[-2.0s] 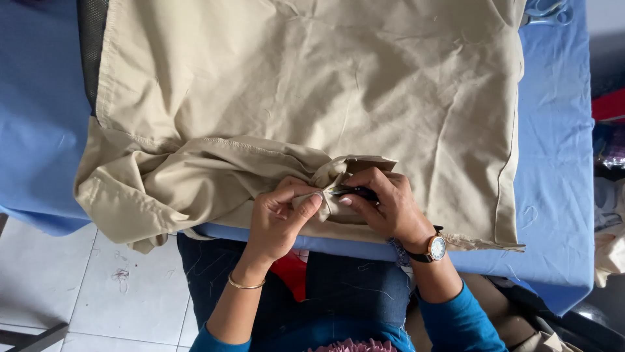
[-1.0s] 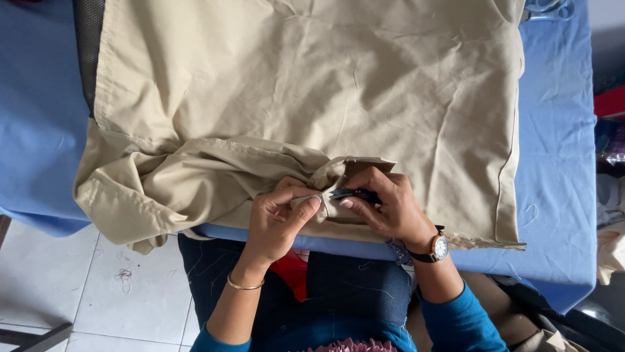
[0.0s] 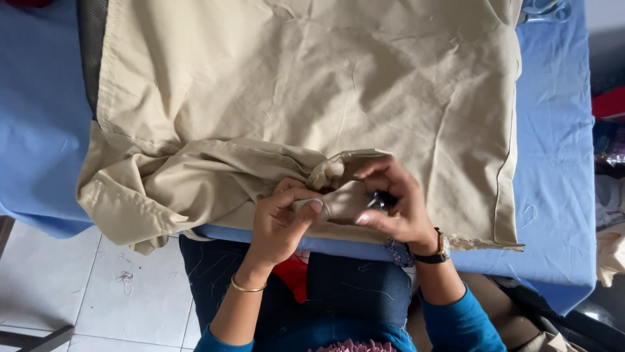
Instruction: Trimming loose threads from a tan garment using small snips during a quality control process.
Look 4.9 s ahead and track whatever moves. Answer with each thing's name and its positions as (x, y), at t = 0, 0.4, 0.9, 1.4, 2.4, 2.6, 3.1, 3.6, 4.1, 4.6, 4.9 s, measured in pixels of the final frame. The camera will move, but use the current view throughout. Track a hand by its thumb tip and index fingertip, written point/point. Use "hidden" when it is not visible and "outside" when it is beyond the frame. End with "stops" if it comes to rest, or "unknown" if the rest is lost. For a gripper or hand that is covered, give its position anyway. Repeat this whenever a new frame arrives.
tan shirt with dark mesh panel: (307, 110) (317, 93) (308, 100) (297, 108) (305, 115) stops
black thread snips with patterned lanyard: (379, 201) (410, 187) (436, 231) (399, 238) (414, 267) (376, 234) (389, 269) (363, 287) (545, 275) (518, 345) (559, 294)
left hand: (322, 204)/(326, 200) (327, 263)/(327, 239) (180, 233)/(175, 207) (2, 292)/(7, 304) (286, 232)/(283, 224) (280, 224)/(276, 223) (268, 219)/(268, 224) (265, 219)/(266, 225) (342, 258)/(332, 217) (346, 276)/(353, 244) outside
right hand: (357, 205)/(356, 192) (392, 183)/(399, 162) (411, 226)/(380, 221) (398, 233)/(373, 210) (386, 253)/(370, 237) (364, 223)/(350, 202) (388, 251)/(362, 247) (375, 285)/(361, 287) (509, 257)/(531, 233) (491, 343)/(479, 346) (503, 274)/(522, 264)

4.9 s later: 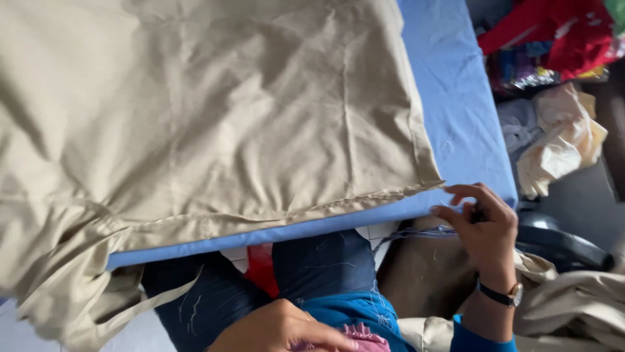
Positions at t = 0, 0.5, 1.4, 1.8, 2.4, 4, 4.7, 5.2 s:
tan shirt with dark mesh panel: (205, 108) (205, 108) (205, 108) (219, 90) (230, 101) (45, 74) (164, 68) (256, 63)
black thread snips with patterned lanyard: (478, 212) (307, 224) (358, 215) (422, 17) (396, 29) hidden hidden (580, 51)
left hand: (331, 351)/(344, 342) (291, 277)/(291, 260) (58, 242)/(46, 239) outside outside/(38, 145) unknown
right hand: (432, 210)/(444, 196) (313, 224)/(283, 205) (335, 214)/(336, 211) (388, 14)/(403, 6) (370, 26)/(382, 50) outside unknown

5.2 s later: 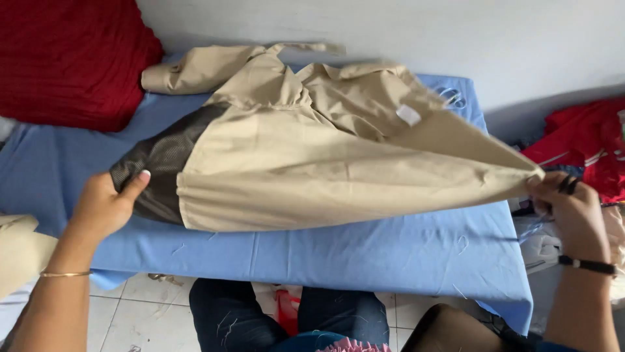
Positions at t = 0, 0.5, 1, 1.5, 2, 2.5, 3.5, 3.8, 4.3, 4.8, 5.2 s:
tan shirt with dark mesh panel: (322, 156) (321, 183) (323, 195) (322, 182) stops
black thread snips with patterned lanyard: (567, 185) hidden hidden hidden (249, 227) (223, 259) (292, 173) (287, 179) (268, 180) (242, 167) (247, 164)
left hand: (144, 175)/(125, 198) (162, 246)/(151, 262) (162, 257)/(143, 280) (224, 247)/(204, 235) (206, 256)/(206, 261) (201, 261)/(205, 269) (232, 291)/(217, 271) (255, 180)/(226, 166) (229, 178)/(227, 181) (232, 177)/(230, 178) (209, 182)/(221, 186)
right hand: (532, 182)/(542, 184) (543, 236)/(546, 233) (537, 246)/(540, 253) (372, 268)/(353, 272) (239, 220)/(234, 227) (220, 268)/(228, 256) (287, 153)/(284, 170) (281, 161)/(279, 174) (260, 182)/(269, 183) (239, 176)/(251, 174) (245, 174)/(254, 170)

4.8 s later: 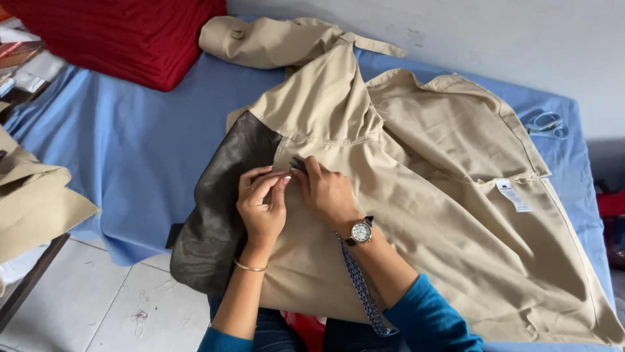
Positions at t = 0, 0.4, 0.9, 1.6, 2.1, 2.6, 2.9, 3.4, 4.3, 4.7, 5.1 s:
tan shirt with dark mesh panel: (381, 186) (381, 186) (381, 186) (379, 204) (360, 208) (359, 223) (354, 233) (348, 233) (341, 235) (330, 251) (325, 251)
black thread snips with patterned lanyard: (300, 164) (306, 163) (505, 301) (548, 199) (557, 201) outside (618, 306) (582, 315) (574, 334) (491, 284) (493, 284)
left hand: (289, 176)/(288, 178) (263, 177)/(274, 183) unknown
right hand: (295, 175)/(308, 174) (304, 174)/(312, 170) (486, 292)/(478, 293) (535, 194)/(546, 197) (532, 200)/(549, 207) outside (591, 292)/(590, 309) (545, 315)/(570, 302) (538, 303)/(545, 298) (468, 275)/(490, 255) (469, 273)/(488, 256)

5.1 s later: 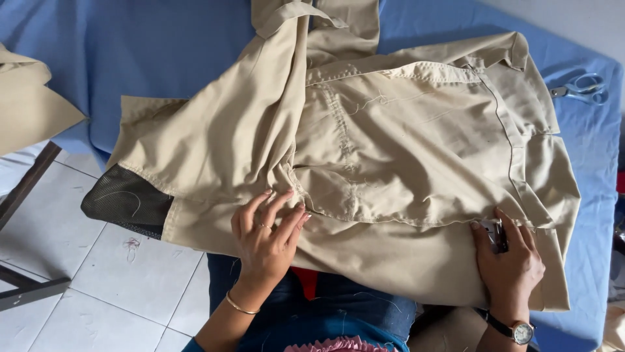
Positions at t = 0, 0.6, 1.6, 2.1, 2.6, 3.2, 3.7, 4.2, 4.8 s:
tan shirt with dark mesh panel: (352, 176) (369, 163) (369, 163) (369, 163) (367, 158) (360, 160) stops
black thread snips with patterned lanyard: (498, 237) (344, 227) (326, 153) (313, 175) (313, 174) (314, 175) (324, 156) (300, 166) (319, 147)
left hand: (306, 214)/(303, 210) (289, 211)/(293, 215) (309, 201)/(278, 150) (280, 158)/(264, 131) (250, 151)/(245, 146) (296, 165)/(291, 148) (277, 160)/(275, 162) (282, 159)/(280, 163) (275, 199)/(278, 202)
right hand: (476, 225)/(497, 211) (325, 224)/(324, 207) (300, 157)/(306, 177) (291, 187)/(292, 187) (289, 193)/(295, 194) (289, 196)/(293, 195) (304, 158)/(297, 161) (295, 175)/(300, 163) (311, 157)/(324, 162)

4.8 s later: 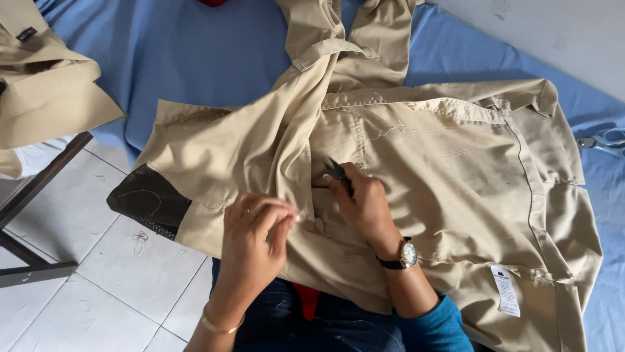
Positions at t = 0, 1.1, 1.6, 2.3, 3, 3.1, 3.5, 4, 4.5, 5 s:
black thread snips with patterned lanyard: (337, 172) (347, 170) (338, 197) (336, 215) (312, 216) (311, 217) (309, 216) (312, 219) (315, 214) (400, 176)
left hand: (288, 218)/(291, 222) (89, 235)/(81, 237) (290, 226)/(278, 205) (297, 211)/(294, 214) (295, 216)/(292, 216) (296, 218)/(294, 218) (299, 219)/(299, 220) (292, 218)/(293, 218) (292, 219)/(293, 222) (146, 266)/(154, 261)
right hand: (328, 181)/(340, 187) (337, 177)/(337, 181) (321, 209)/(315, 205) (314, 223)/(319, 214) (311, 222)/(323, 221) (310, 223)/(320, 219) (311, 222)/(321, 223) (312, 224)/(323, 225) (313, 220)/(314, 206) (400, 161)/(384, 184)

